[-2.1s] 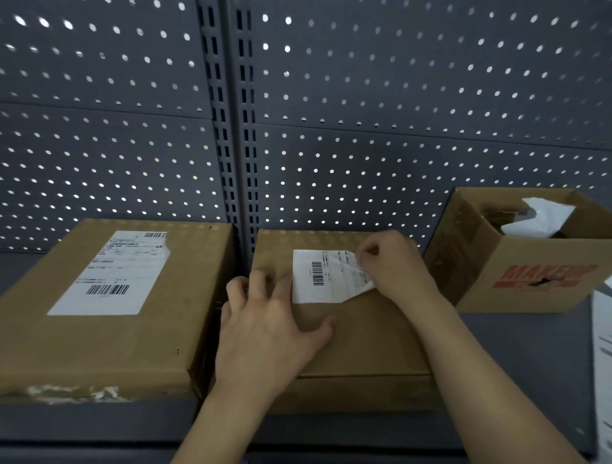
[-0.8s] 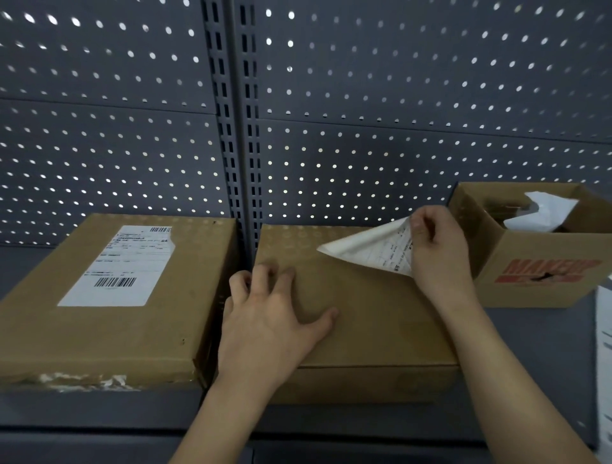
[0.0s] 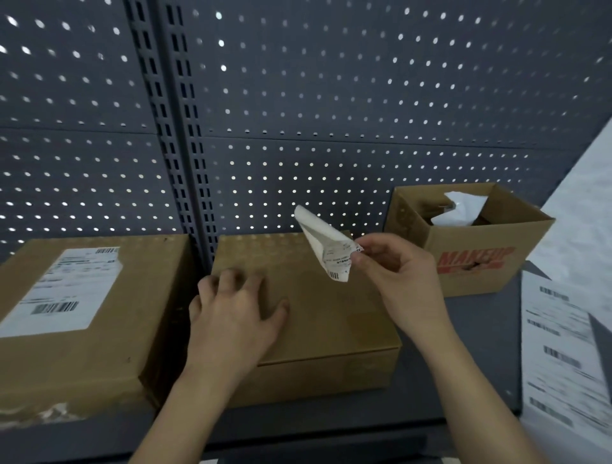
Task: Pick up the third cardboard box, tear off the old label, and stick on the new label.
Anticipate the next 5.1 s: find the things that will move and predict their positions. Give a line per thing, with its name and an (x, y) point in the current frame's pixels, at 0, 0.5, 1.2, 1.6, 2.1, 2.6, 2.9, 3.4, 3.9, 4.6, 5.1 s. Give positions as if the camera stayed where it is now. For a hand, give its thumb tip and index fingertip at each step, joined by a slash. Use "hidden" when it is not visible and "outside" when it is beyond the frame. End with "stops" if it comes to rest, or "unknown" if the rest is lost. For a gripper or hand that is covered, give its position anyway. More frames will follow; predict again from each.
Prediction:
old crumpled shipping label: (327, 245) (434, 194) (462, 188) (445, 197) (439, 203) (423, 213) (421, 213) (429, 210) (436, 211) stops
new white shipping label: (562, 385) (562, 385) (562, 385) (562, 385) (562, 385) (562, 385) (562, 385) (562, 385) (562, 385) (562, 385) outside
long label backing strip: (562, 373) (562, 373) (562, 373) (562, 373) (562, 373) (562, 373) (562, 373) (562, 373) (562, 373) (562, 373) outside
left hand: (288, 300)/(263, 270) (304, 297)/(285, 276) (306, 300)/(286, 280) (312, 297)/(291, 276) (313, 299)/(293, 281) (315, 296)/(293, 279) (313, 298)/(294, 275) (316, 297)/(295, 271) (378, 308)/(367, 296) (555, 445)/(563, 439) (546, 430)/(561, 432)
right hand: (353, 257)/(353, 245) (491, 184)/(495, 192) (489, 196)/(480, 181) (463, 203)/(451, 203) (455, 198)/(444, 196) (437, 207)/(433, 217) (441, 206)/(431, 217) (441, 209)/(430, 203) (523, 309)/(514, 295) outside outside

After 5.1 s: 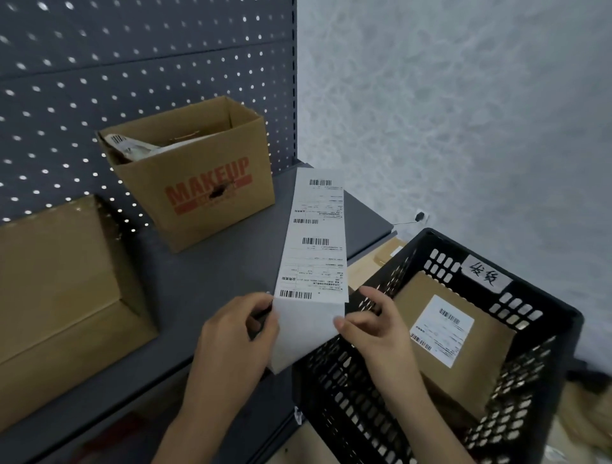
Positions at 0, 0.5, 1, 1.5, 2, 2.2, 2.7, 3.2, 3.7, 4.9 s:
new white shipping label: (313, 266) (290, 282) (267, 292) (249, 313) (230, 301) (234, 307) (292, 304) (351, 305) (347, 288) hidden
long label backing strip: (312, 270) (308, 283) (300, 285) (299, 296) (301, 295) (301, 297) (302, 289) (293, 292) (286, 292) (296, 279)
left hand: (275, 315)/(281, 311) (280, 314)/(297, 324) (290, 318)/(301, 315) (302, 324)/(311, 331) (286, 324)/(296, 333) (274, 318)/(269, 338) (262, 317)/(240, 337) (231, 327)/(227, 346) (230, 317)/(212, 341) (250, 302)/(271, 337)
right hand: (337, 319)/(356, 287) (343, 334)/(350, 294) (305, 313)/(301, 304) (304, 317)/(295, 312) (334, 282)/(325, 286) (347, 272)/(338, 276) (386, 245)/(376, 250) (434, 246)/(424, 244) (451, 238)/(439, 239) (322, 283)/(309, 290)

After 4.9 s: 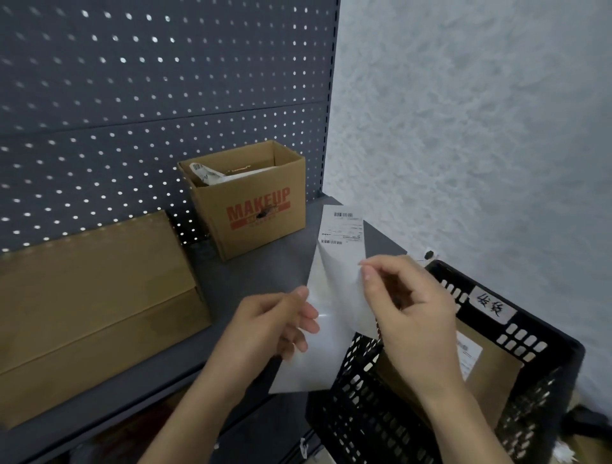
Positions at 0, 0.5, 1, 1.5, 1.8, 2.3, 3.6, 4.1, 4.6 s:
new white shipping label: (349, 287) (249, 287) (174, 283) (74, 278) (71, 260) (79, 255) (85, 269) (86, 272) (86, 278)
left hand: (307, 287)/(317, 318) (237, 283)/(256, 290) (141, 287)/(167, 287) (39, 286)/(64, 295) (10, 283)/(29, 284) (31, 268)/(35, 264) (53, 288)/(26, 290) (56, 290)/(29, 292) (52, 290)/(21, 286)
right hand: (364, 271)/(356, 273) (264, 316)/(258, 301) (207, 241)/(197, 243) (99, 243)/(91, 244) (95, 230)/(86, 230) (107, 224)/(103, 224) (102, 258)/(102, 246) (100, 262)/(100, 249) (105, 256)/(114, 221)

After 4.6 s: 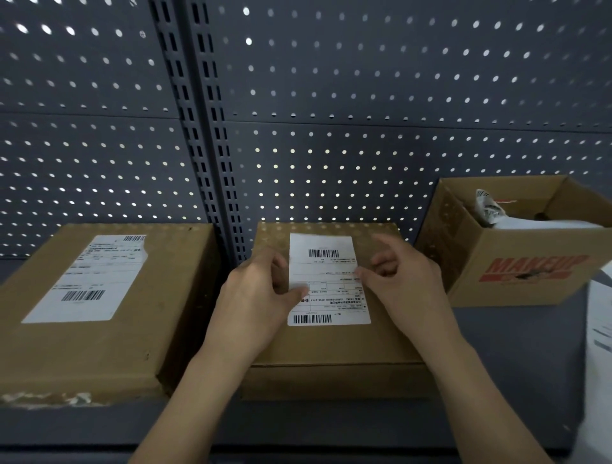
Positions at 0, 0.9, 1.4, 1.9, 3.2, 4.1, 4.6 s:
left hand: (307, 287)/(289, 275) (309, 297)/(289, 274) (329, 256)/(289, 242) (311, 232)/(282, 243) (307, 256)/(286, 234) (334, 300)/(312, 240) (321, 278)/(309, 240)
right hand: (355, 268)/(370, 231) (347, 304)/(359, 229) (320, 258)/(346, 223) (337, 233)/(354, 222) (336, 248)/(353, 221) (336, 290)/(324, 250) (343, 277)/(346, 240)

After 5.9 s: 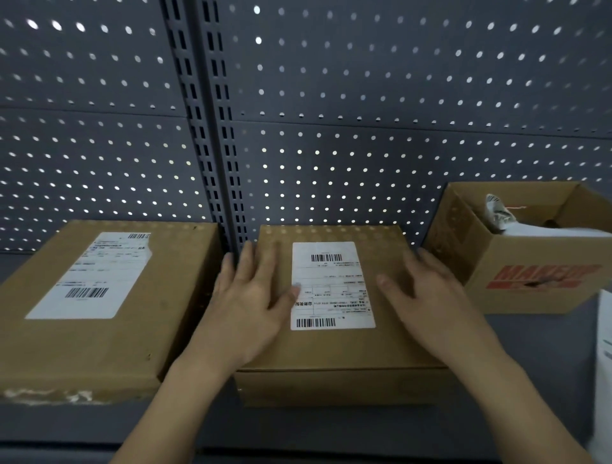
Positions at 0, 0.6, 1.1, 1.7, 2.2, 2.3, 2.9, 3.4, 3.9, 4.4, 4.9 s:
flat brown cardboard box: (339, 308) (338, 315) (344, 356) outside hidden outside outside outside outside outside outside
new white shipping label: (330, 285) (327, 294) (338, 339) outside hidden hidden outside outside outside outside outside
left hand: (298, 282)/(274, 233) (278, 294)/(267, 299) (263, 328)/(269, 299) outside/(482, 452) outside outside outside outside outside outside outside
right hand: (378, 269)/(398, 243) (395, 289)/(402, 281) (431, 370)/(445, 335) outside unknown

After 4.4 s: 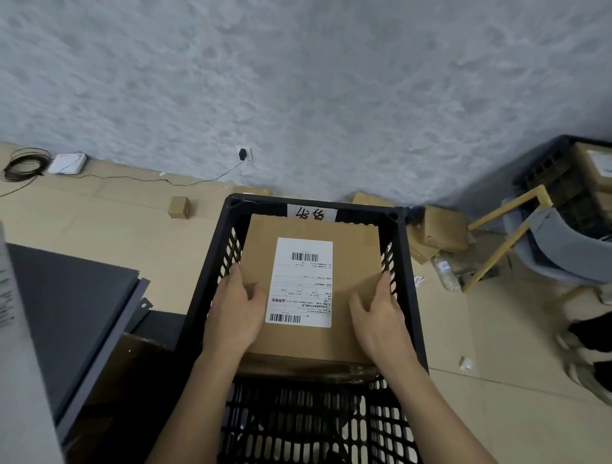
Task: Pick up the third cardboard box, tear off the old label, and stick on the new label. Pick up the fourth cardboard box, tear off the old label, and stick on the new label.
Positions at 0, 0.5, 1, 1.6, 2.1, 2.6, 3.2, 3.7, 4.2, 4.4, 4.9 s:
left hand: (260, 281)/(245, 264) (266, 284)/(257, 270) (292, 381)/(276, 327) unknown
right hand: (355, 291)/(389, 268) (346, 300)/(363, 272) (345, 369)/(348, 311) unknown

